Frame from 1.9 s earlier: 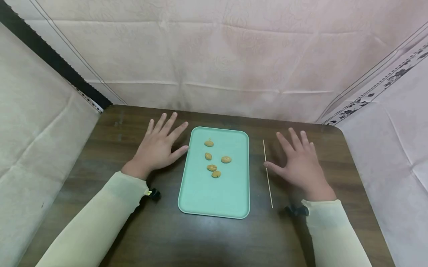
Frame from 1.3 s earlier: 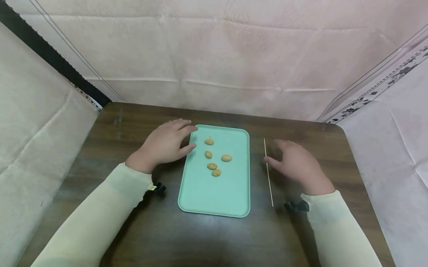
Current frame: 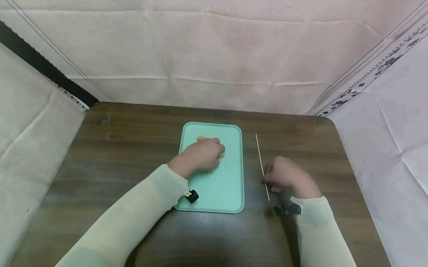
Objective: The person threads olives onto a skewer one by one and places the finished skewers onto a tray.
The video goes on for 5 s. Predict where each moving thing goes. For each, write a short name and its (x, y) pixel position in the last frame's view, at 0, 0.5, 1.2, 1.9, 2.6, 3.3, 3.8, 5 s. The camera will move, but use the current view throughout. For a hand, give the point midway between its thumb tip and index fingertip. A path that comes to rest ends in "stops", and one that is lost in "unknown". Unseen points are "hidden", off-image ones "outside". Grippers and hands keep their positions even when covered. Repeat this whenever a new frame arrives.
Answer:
thin wooden skewer: (263, 168) (262, 164) (244, 140) (227, 147) (225, 151) (223, 150) stops
yellow-green olive: (222, 154) (222, 153) (205, 126) (192, 124) stops
left hand: (217, 157) (218, 157) (207, 127) (191, 122) (192, 125) stops
right hand: (264, 181) (266, 177) (255, 153) (238, 156) (232, 157) stops

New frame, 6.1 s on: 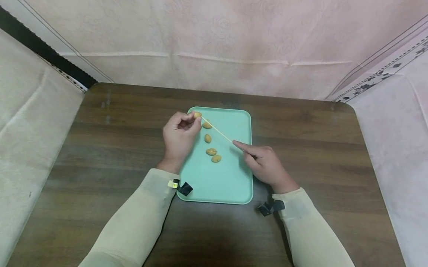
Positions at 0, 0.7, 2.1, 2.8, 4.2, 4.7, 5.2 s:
thin wooden skewer: (229, 139) (229, 139) (213, 143) (214, 144) (218, 142) (221, 136) (224, 135)
yellow-green olive: (197, 114) (198, 115) (185, 119) (188, 120) (203, 124) (216, 130) hidden
left hand: (196, 120) (197, 120) (184, 117) (187, 118) (202, 123) (216, 133) (228, 145)
right hand: (237, 147) (236, 148) (221, 155) (221, 155) (223, 153) (228, 148) (235, 142)

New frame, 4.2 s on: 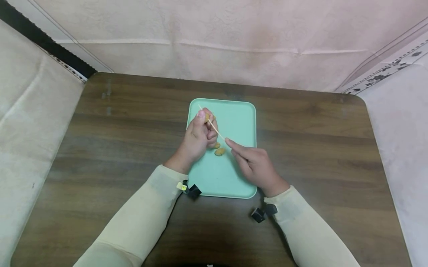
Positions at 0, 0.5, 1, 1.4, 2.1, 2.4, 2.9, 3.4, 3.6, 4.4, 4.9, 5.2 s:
thin wooden skewer: (221, 136) (225, 130) (228, 129) (229, 128) (218, 122) (228, 117) (240, 125) (246, 123) (244, 128) (234, 136) (233, 136) (230, 137)
yellow-green olive: (207, 117) (220, 123) hidden hidden hidden (240, 126) (254, 133) (259, 134) (258, 138) (252, 146) (250, 146) (244, 147)
yellow-green olive: (219, 152) (219, 152) hidden hidden hidden hidden (221, 151) (220, 132) (212, 124) (201, 113) (202, 115) (205, 118)
left hand: (206, 116) (219, 127) (233, 140) (238, 146) (228, 137) (236, 148) (219, 149) (222, 135) (215, 125) (201, 114) (202, 117) (205, 120)
right hand: (227, 147) (232, 142) (240, 136) (240, 135) (236, 139) (248, 135) (257, 142) (261, 143) (261, 147) (256, 154) (255, 154) (250, 154)

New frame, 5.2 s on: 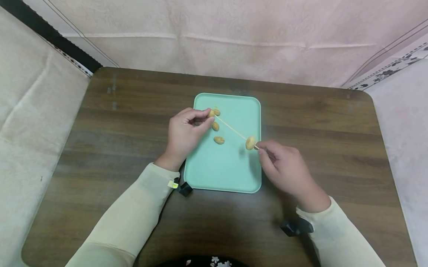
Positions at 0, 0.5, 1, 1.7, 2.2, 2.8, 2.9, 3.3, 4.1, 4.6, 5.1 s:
thin wooden skewer: (237, 132) (234, 130) (235, 130) (235, 130) (241, 126) (243, 121) (243, 121) (246, 121) (236, 127) stops
yellow-green olive: (251, 142) (243, 138) (243, 137) (244, 137) (250, 133) (255, 130) (255, 131) (259, 131) (252, 137) stops
yellow-green olive: (211, 113) (221, 120) (231, 128) (235, 130) (240, 126) (245, 124) (246, 125) (249, 124) (241, 132) stops
yellow-green olive: (219, 139) (219, 139) (219, 139) (219, 139) (219, 139) (220, 140) (221, 138) (217, 119) (203, 107) stops
left hand: (211, 115) (220, 122) (231, 131) (235, 133) (232, 129) (221, 141) (223, 139) (220, 122) (202, 104) (201, 103) (203, 108)
right hand: (257, 150) (249, 145) (249, 144) (249, 145) (255, 145) (259, 140) (259, 141) (261, 140) (255, 147) stops

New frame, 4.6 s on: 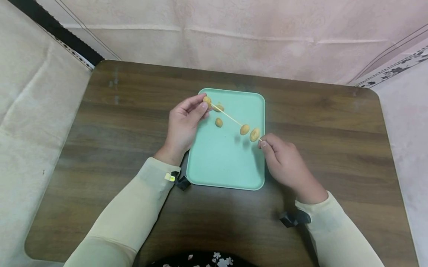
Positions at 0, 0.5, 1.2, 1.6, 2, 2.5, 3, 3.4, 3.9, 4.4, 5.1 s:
thin wooden skewer: (239, 124) (240, 126) (236, 128) (238, 126) (238, 125) (242, 123) (248, 123) (248, 123) (246, 124) (246, 124) (240, 128)
yellow-green olive: (207, 102) (207, 103) (216, 111) (228, 118) (231, 120) (234, 120) (242, 119) (242, 120) (239, 121) (239, 121) (235, 127)
yellow-green olive: (219, 122) (219, 122) (219, 122) (219, 122) (219, 122) (219, 122) (219, 122) (219, 122) (217, 117) (213, 108) (206, 105)
left hand: (205, 99) (207, 104) (215, 112) (227, 120) (230, 122) (231, 121) (223, 119) (221, 120) (219, 117) (214, 106) (206, 105)

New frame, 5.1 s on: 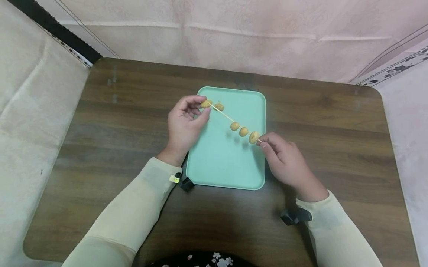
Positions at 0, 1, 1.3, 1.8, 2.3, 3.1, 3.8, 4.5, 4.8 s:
thin wooden skewer: (240, 127) (239, 127) (238, 127) (236, 128) (236, 127) (239, 127) (248, 118) (249, 114) (248, 114)
yellow-green olive: (254, 137) (251, 138) (251, 138) (248, 139) (247, 137) (250, 136) (259, 127) (261, 122) (260, 121)
yellow-green olive: (243, 131) (241, 131) (241, 131) (238, 132) (237, 131) (240, 130) (249, 121) (251, 116) (251, 116)
yellow-green olive: (235, 126) (233, 125) (233, 125) (230, 125) (230, 123) (232, 124) (242, 115) (243, 110) (242, 111)
yellow-green olive: (206, 104) (207, 102) (209, 103) (217, 108) (222, 112) (226, 116) (235, 108) (237, 103) (236, 104)
left hand: (206, 104) (206, 103) (208, 104) (215, 109) (221, 114) (225, 118) (219, 112) (218, 110) (218, 108)
right hand: (259, 144) (256, 144) (255, 144) (252, 145) (251, 144) (254, 143) (262, 135) (263, 130) (262, 130)

